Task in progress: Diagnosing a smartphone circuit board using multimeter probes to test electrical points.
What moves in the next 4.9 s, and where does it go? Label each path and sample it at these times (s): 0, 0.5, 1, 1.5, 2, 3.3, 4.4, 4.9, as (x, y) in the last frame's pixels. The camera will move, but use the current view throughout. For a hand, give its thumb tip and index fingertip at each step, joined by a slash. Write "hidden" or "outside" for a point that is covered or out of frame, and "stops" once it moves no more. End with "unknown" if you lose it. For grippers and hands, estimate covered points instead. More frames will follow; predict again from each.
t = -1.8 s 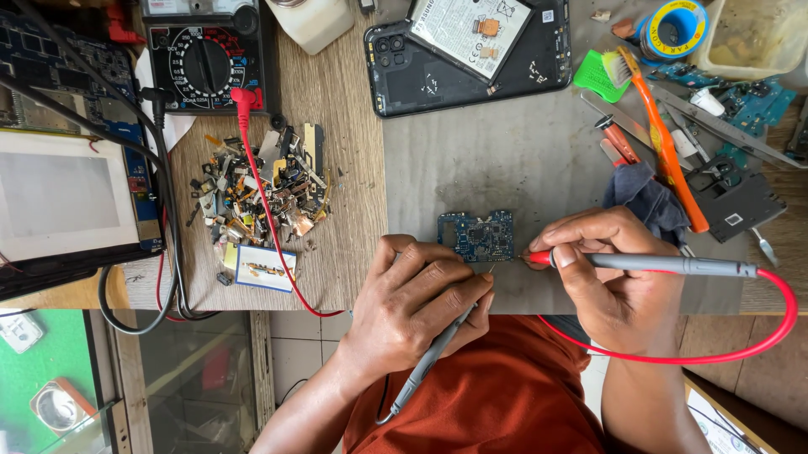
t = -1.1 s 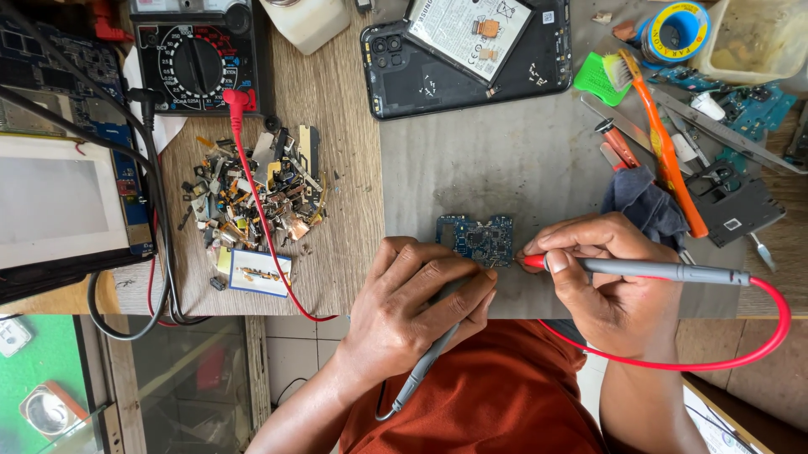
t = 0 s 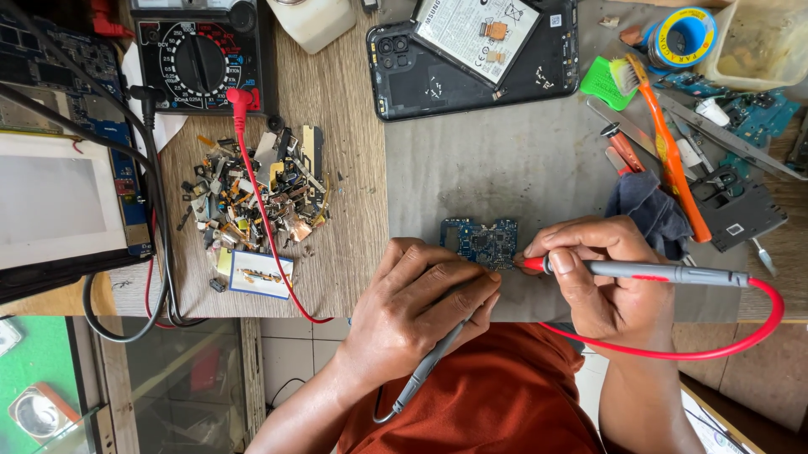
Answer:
gray multimeter probe with red tip and red lead: (631, 270) (628, 271) (627, 273) (630, 269) (634, 272) (627, 275) (625, 274) (596, 274)
right hand: (563, 251)/(555, 243) (560, 251)/(551, 243) (556, 255)/(547, 246) (560, 252)/(551, 243) (566, 251)/(553, 242) (557, 255)/(548, 244) (555, 254)/(548, 243) (555, 258)/(537, 232)

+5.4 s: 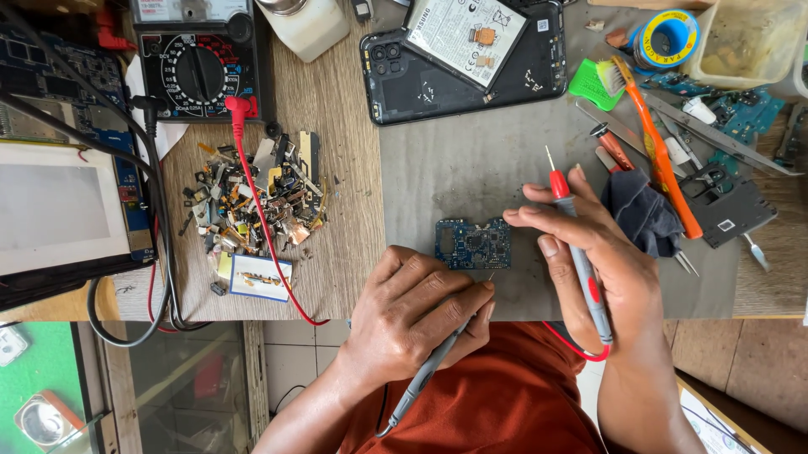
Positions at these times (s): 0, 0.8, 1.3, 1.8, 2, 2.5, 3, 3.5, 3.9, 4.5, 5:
gray multimeter probe with red tip and red lead: (581, 259) (628, 304) stops
right hand: (550, 234)/(522, 216) (571, 276)/(555, 277) (563, 272)/(547, 273) (566, 272)/(545, 272) (567, 271)/(548, 272) (567, 274)/(548, 273) (564, 271)/(543, 274) (568, 275)/(548, 273) stops

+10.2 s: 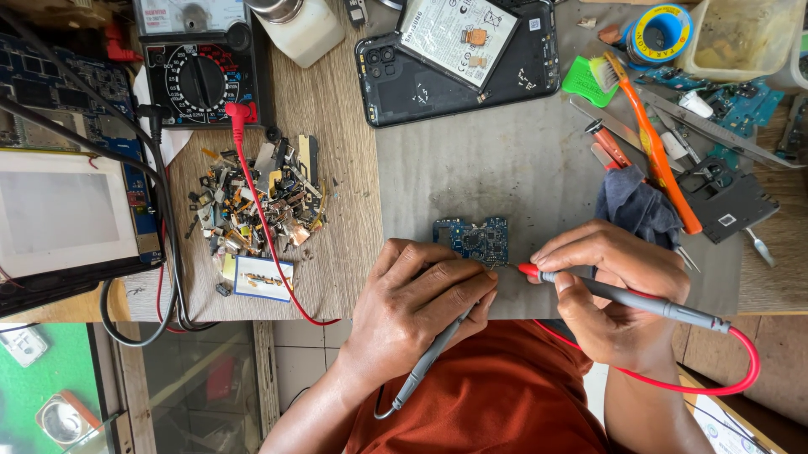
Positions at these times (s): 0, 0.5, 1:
gray multimeter probe with red tip and red lead: (621, 296) (623, 297) (561, 261)
left hand: (494, 282)/(493, 278) (496, 283)/(494, 278) (478, 271)/(476, 264)
right hand: (566, 266)/(546, 271) (564, 270)/(547, 271) (527, 256)/(498, 234)

